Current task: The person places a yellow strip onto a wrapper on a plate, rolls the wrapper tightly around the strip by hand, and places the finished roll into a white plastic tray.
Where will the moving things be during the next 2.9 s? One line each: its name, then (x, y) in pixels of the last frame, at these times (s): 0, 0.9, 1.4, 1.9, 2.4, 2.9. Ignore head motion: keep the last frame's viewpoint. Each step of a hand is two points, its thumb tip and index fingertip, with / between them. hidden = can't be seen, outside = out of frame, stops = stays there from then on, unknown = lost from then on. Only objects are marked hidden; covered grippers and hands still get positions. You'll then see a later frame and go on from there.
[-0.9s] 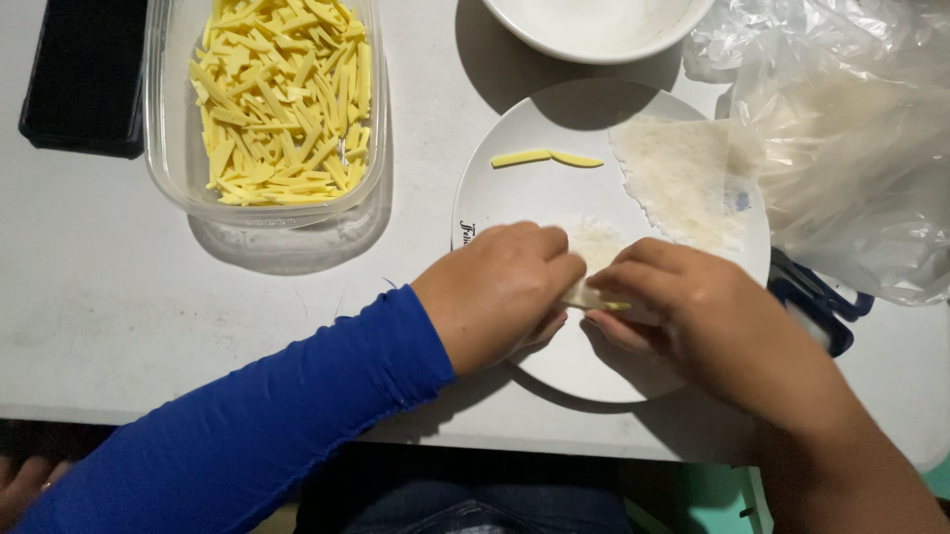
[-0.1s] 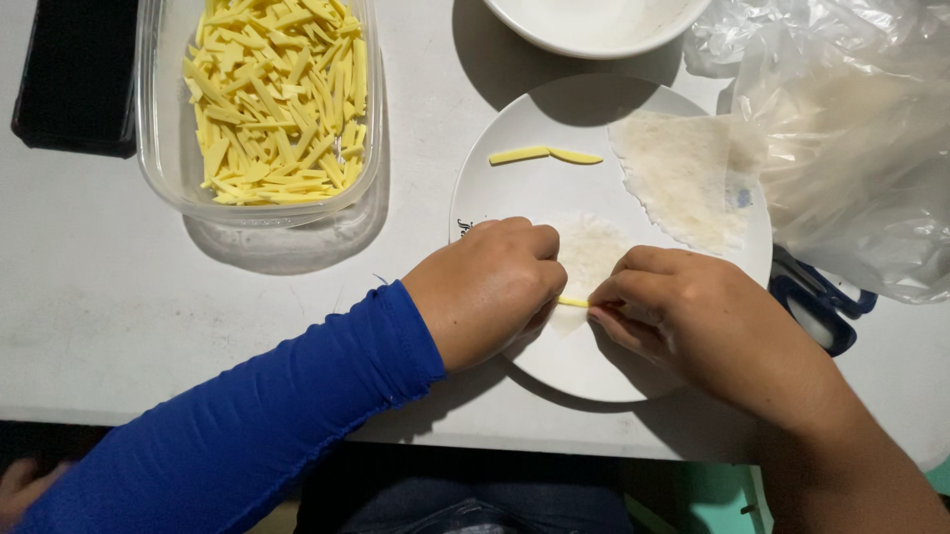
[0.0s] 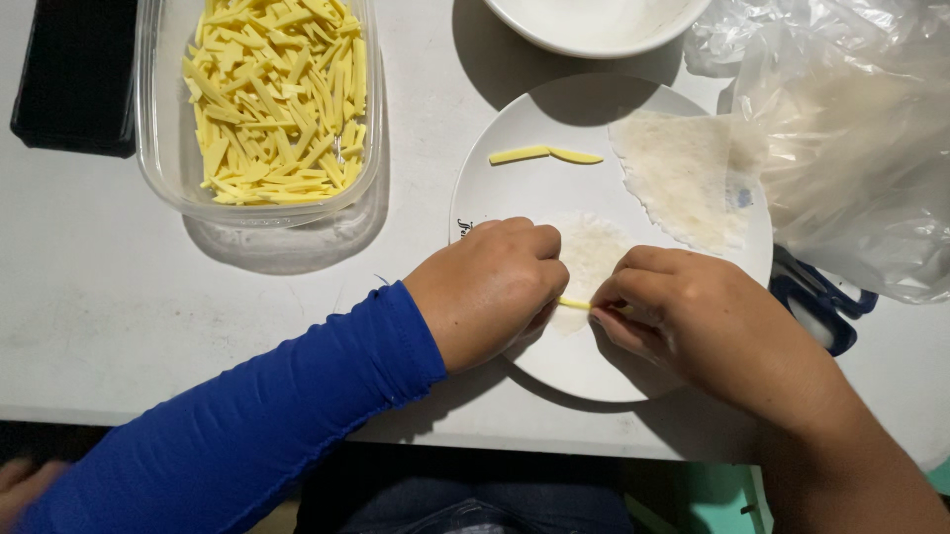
left hand: (544, 310)/(534, 303) (552, 306)/(539, 301) (553, 305)/(540, 301) (553, 307)/(539, 303) (544, 312)/(534, 310) (557, 325)/(548, 307)

